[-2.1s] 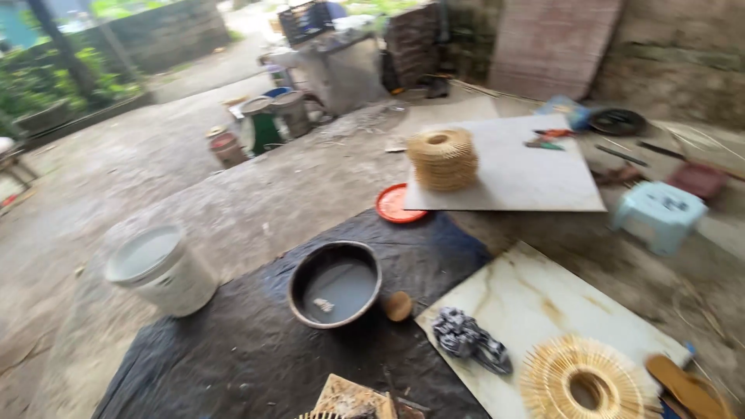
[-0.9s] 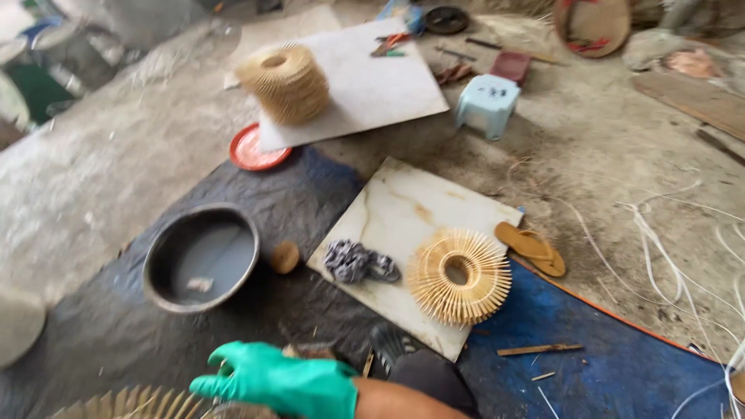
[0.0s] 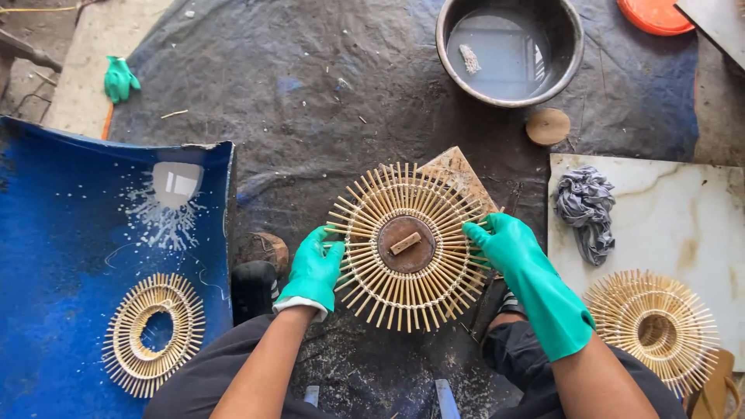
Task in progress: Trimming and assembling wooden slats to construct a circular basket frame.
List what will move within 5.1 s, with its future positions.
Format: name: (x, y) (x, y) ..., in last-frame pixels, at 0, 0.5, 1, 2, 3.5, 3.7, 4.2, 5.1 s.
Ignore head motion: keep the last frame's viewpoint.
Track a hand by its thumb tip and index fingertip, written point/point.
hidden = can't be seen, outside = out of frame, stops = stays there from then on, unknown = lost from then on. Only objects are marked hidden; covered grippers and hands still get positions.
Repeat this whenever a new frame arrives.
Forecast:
long dark metal blade: (483, 300) (483, 300) (483, 300) (483, 300) (487, 245) (454, 255) (561, 255) (503, 228)
thin flat bamboo measuring stick: hidden hidden hidden hidden hidden (441, 275) (449, 258) (516, 261)
left hand: (342, 246)/(334, 227) (413, 267)/(412, 209) (407, 252)/(401, 221) (308, 223)/(323, 223) (433, 251)/(425, 217) (416, 231)/(418, 226) (409, 219)/(411, 217) (413, 267)/(405, 213)
right hand: (465, 226)/(471, 234) (457, 226)/(470, 228) (505, 212)/(512, 214) (485, 219)/(479, 225) (495, 286)/(497, 306) (473, 303)/(471, 312) (513, 273)/(501, 251) (496, 254)/(508, 260)

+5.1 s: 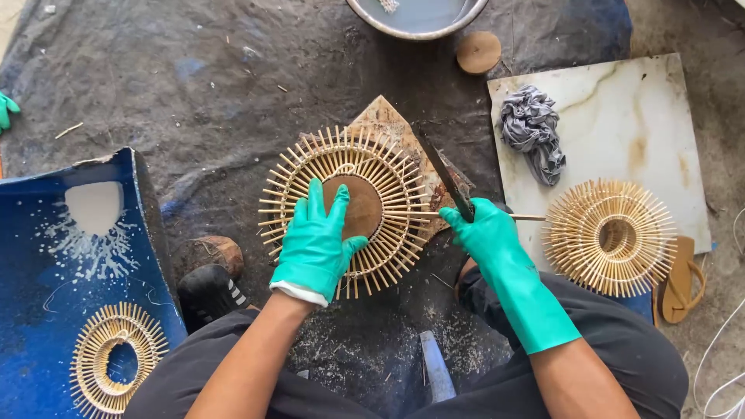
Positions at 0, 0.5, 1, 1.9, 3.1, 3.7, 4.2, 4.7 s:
long dark metal blade: (448, 184) (465, 181) (453, 187) (552, 270) (478, 190) (453, 294) (508, 214) (465, 193)
thin flat bamboo measuring stick: (463, 215) (472, 213) (468, 219) (433, 263) (466, 221) (436, 325) (461, 236) (467, 206)
left hand: (361, 244)/(340, 189) (367, 243)/(339, 193) (359, 245)/(348, 190) (363, 243)/(352, 195) (364, 246)/(353, 196) (366, 246)/(355, 194) (368, 243)/(353, 187) (363, 249)/(361, 190)
right hand: (442, 212)/(456, 215) (451, 209)/(462, 213) (447, 216)/(457, 221) (447, 258)/(435, 238) (446, 216)/(461, 226) (449, 310)/(434, 296) (476, 234)/(487, 235) (445, 207)/(467, 208)

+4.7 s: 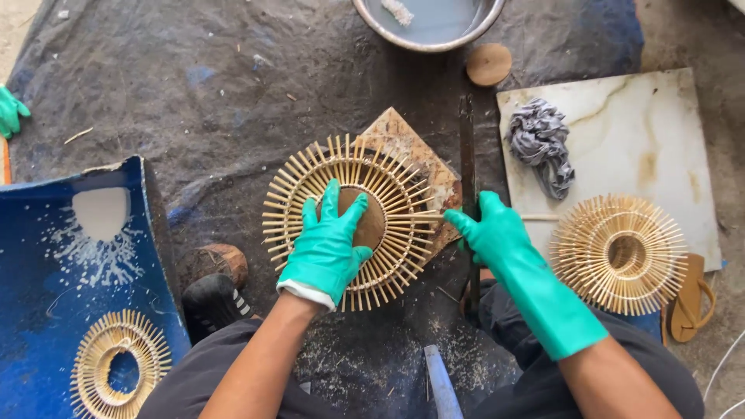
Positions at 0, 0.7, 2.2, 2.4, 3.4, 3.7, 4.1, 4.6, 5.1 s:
long dark metal blade: (469, 204) (450, 315) (465, 205) (470, 207) (498, 204) (482, 205) (564, 204) (577, 214) (497, 191)
thin flat bamboo measuring stick: (470, 216) (431, 343) (470, 222) (475, 225) (495, 219) (484, 228) (436, 224) (459, 225) (481, 221)
left hand: (366, 258)/(365, 199) (364, 257)/(363, 200) (368, 251)/(362, 198) (367, 253)/(363, 201) (376, 254)/(361, 199) (371, 256)/(366, 202) (373, 253)/(369, 209) (367, 254)/(370, 211) (370, 257)/(374, 217)
right hand: (448, 218)/(471, 218) (441, 319)/(428, 304) (447, 219)/(473, 215) (449, 221)/(471, 222) (470, 214)/(486, 217) (454, 225)/(473, 226) (462, 219)/(460, 210) (454, 227)/(453, 216) (458, 214)/(476, 219)

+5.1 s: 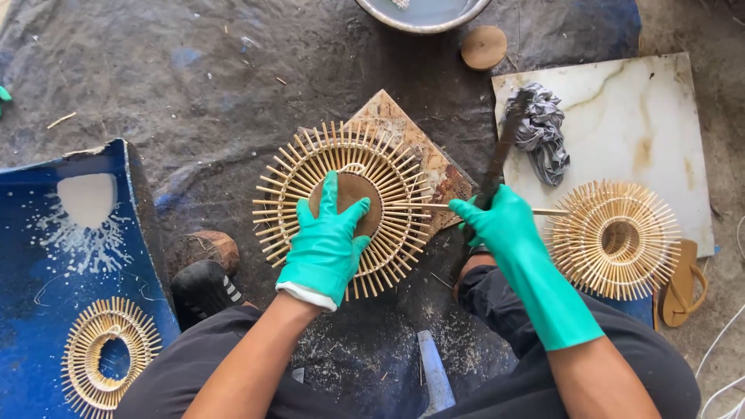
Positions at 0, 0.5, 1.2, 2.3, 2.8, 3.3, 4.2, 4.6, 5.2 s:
spoked bamboo ring frame with wooden center disc: (342, 208) (344, 211) (346, 209) (345, 212) (343, 213) (345, 215) (354, 223) (347, 214) (350, 210)
long dark metal blade: (494, 177) (485, 182) (559, 139) (483, 296) (453, 304) (477, 279) (471, 218) (472, 194) (481, 205)
thin flat bamboo measuring stick: (477, 208) (480, 208) (477, 185) (453, 269) (443, 307) (463, 250) (449, 195) (477, 212) (482, 214)
left hand: (364, 245)/(367, 205) (363, 244)/(364, 201) (360, 246)/(359, 198) (366, 244)/(352, 188) (363, 246)/(356, 188) (357, 252)/(363, 200) (293, 232)/(262, 214) (363, 245)/(337, 192) (355, 248)/(349, 195)
right hand: (453, 201)/(472, 206) (450, 206)/(468, 207) (470, 185)/(473, 182) (468, 272)/(450, 289) (449, 300)/(423, 310) (473, 247)/(440, 258) (460, 202)/(457, 211) (456, 210)/(468, 209) (458, 213)/(472, 214)

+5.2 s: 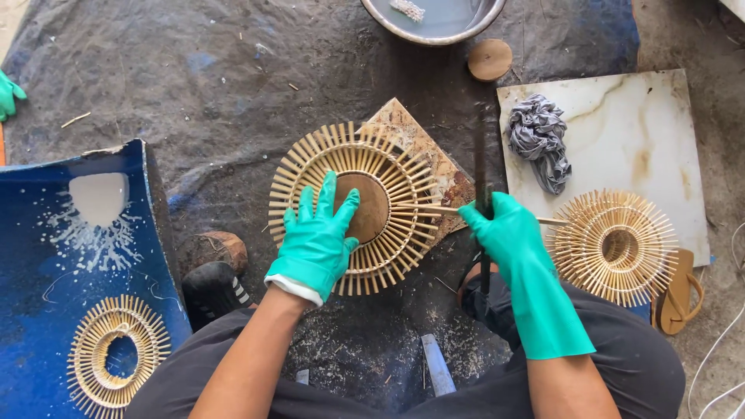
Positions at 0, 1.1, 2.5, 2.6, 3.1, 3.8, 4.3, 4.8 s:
spoked bamboo ring frame with wooden center disc: (355, 208) (354, 207) (371, 215) (369, 211) (369, 210) (396, 222) (489, 212) (374, 217)
long dark metal blade: (482, 204) (472, 198) (484, 195) (481, 191) (490, 183) (438, 216) (456, 221) (471, 226)
thin flat bamboo measuring stick: (483, 213) (473, 209) (456, 187) (454, 177) (455, 204) hidden hidden hidden
left hand: (359, 245)/(354, 193) (365, 242)/(364, 191) (297, 224)/(275, 210) (296, 223)/(276, 209) (291, 214)/(282, 210) (370, 227)/(369, 203) (514, 233)/(497, 178) (373, 196)/(372, 182)
right hand: (460, 211)/(474, 213) (456, 208)/(471, 208) (466, 199)/(465, 209) (464, 199)/(464, 209) (465, 197)/(464, 205) (419, 205)/(423, 210) (487, 200)/(467, 188) (472, 209)/(457, 204)

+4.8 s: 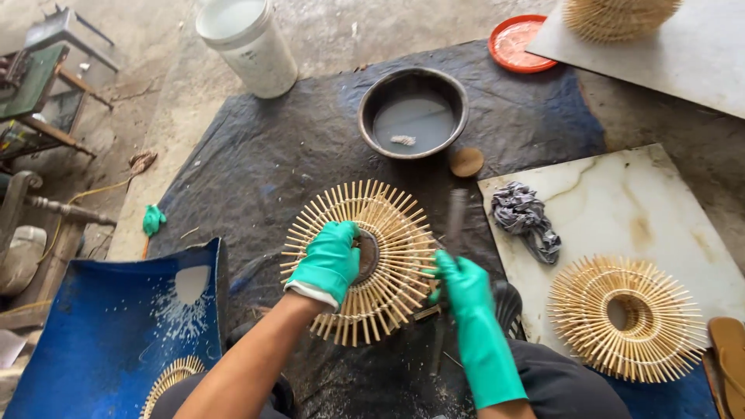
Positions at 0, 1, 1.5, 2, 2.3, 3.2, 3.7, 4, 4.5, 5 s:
spoked bamboo ring frame with wooden center disc: (359, 261) (341, 267) stops
long dark metal blade: (447, 274) (467, 329) (436, 343) (430, 344) (430, 356) (424, 357) stops
left hand: (357, 245)/(356, 234) (359, 285)/(350, 245) (355, 280)/(359, 249) (353, 265)/(360, 255) (354, 267)/(362, 259) (356, 263)/(358, 252) (360, 266)/(361, 254) (357, 271)/(366, 257) (356, 271)/(355, 248) (352, 273)/(358, 255)
right hand: (443, 258)/(435, 257) (461, 301)/(463, 278) (433, 326)/(425, 316) (432, 327)/(428, 321) (425, 327)/(419, 324) (422, 330)/(419, 322) stops

